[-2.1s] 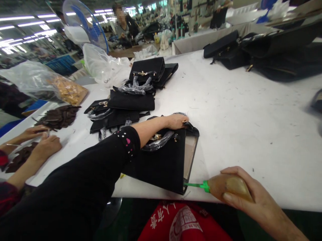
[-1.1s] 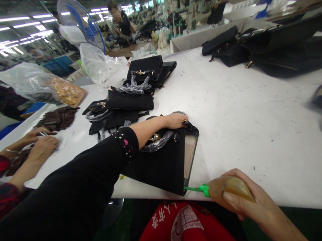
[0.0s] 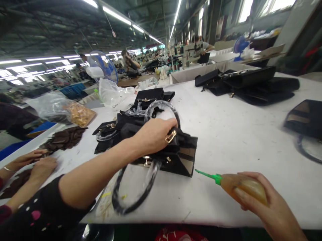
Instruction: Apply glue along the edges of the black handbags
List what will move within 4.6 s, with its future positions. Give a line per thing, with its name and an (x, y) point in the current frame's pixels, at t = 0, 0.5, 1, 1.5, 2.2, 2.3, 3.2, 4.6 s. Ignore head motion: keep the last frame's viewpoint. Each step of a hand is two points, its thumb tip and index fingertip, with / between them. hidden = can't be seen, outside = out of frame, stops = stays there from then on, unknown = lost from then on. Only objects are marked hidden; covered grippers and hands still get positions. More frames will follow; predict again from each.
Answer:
glue bottle with green nozzle: (241, 188) (220, 163) (219, 163) (221, 172) (220, 169) (221, 174) (221, 180) (225, 190)
black handbag with wrapped handles: (164, 153) (163, 157) (164, 156) (164, 157) (164, 157) (164, 158) (161, 170) (161, 176)
left hand: (170, 133)/(173, 133) (171, 140)/(175, 142) (173, 140)/(177, 141) (173, 141)/(176, 142) (170, 144)/(174, 144) (170, 145)/(174, 145) (167, 158)/(171, 158) (168, 168)/(173, 166)
right hand: (235, 184)/(239, 178) (216, 165)/(221, 159) (214, 164)/(218, 157) (217, 171)/(218, 163) (218, 173)/(219, 164) (218, 175)/(218, 165) (218, 181)/(219, 171) (218, 185)/(219, 178)

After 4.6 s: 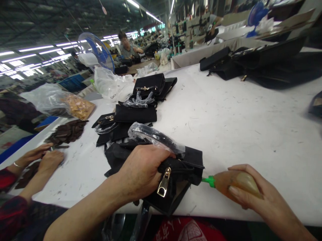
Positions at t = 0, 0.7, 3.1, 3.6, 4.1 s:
glue bottle with green nozzle: (235, 186) (238, 192) hidden hidden (243, 187)
black handbag with wrapped handles: (164, 174) (164, 178) (165, 180) (165, 179) (167, 176)
left hand: (171, 164)/(176, 163) (169, 167)/(177, 164) (171, 168)/(177, 166) (171, 169)/(176, 169) (171, 165)/(180, 163)

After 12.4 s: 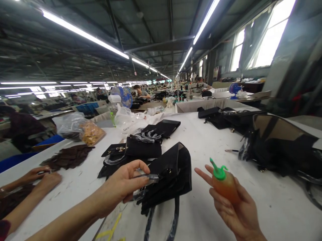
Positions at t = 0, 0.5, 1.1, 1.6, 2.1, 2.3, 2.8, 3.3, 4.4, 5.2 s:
glue bottle with green nozzle: (225, 185) (206, 169) (220, 184) (223, 191) (222, 197) (223, 199) (227, 214) (243, 226) (206, 212) (215, 225)
black handbag with wrapped handles: (169, 178) (168, 180) (165, 185) (164, 187) (166, 195) (166, 197) (167, 192) (181, 198) (172, 185) (166, 205)
left hand: (153, 176)/(148, 174) (152, 181)/(147, 178) (146, 181)/(143, 173) (134, 167)/(135, 158) (126, 170)/(131, 156) (122, 170)/(128, 155) (163, 161)/(159, 158) (194, 216)/(196, 207) (191, 213)/(186, 173) (168, 181)/(167, 176)
right hand: (229, 176)/(210, 167) (210, 165)/(201, 161) (221, 178)/(211, 171) (232, 191)/(208, 183) (228, 197)/(205, 186) (228, 202)/(206, 190) (239, 209)/(207, 195) (245, 213)/(216, 204) (211, 196)/(184, 193) (215, 209)/(196, 198)

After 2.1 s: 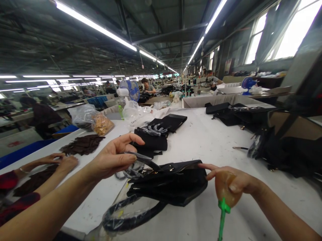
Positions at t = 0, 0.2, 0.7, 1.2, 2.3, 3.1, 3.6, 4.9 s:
glue bottle with green nozzle: (227, 189) (228, 192) (232, 205) (247, 218) (211, 202) (218, 215) (211, 204) hidden
black handbag with wrapped handles: (172, 182) (172, 184) (174, 180) (186, 187) (177, 175) (171, 192) (170, 193) (166, 158)
left hand: (136, 156)/(140, 145) (133, 156)/(137, 143) (171, 151)/(167, 149) (199, 204)/(201, 196) (196, 201)/(192, 165) (174, 171)/(173, 166) (170, 169)/(170, 171) (158, 137)/(161, 136)
right hand: (234, 190)/(210, 178) (234, 195)/(210, 182) (245, 201)/(212, 186) (251, 207)/(221, 196) (217, 188)/(189, 183) (220, 200)/(201, 189) (216, 193)/(195, 184) unknown

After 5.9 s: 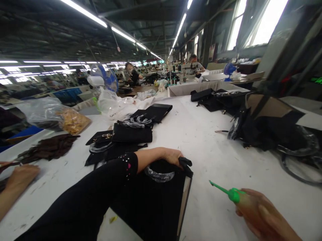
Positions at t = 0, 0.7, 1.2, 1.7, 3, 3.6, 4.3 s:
glue bottle with green nozzle: hidden (223, 188) (223, 185) (224, 191) (222, 190) (224, 193) (225, 210)
black handbag with wrapped handles: (153, 199) (156, 205) (156, 207) stops

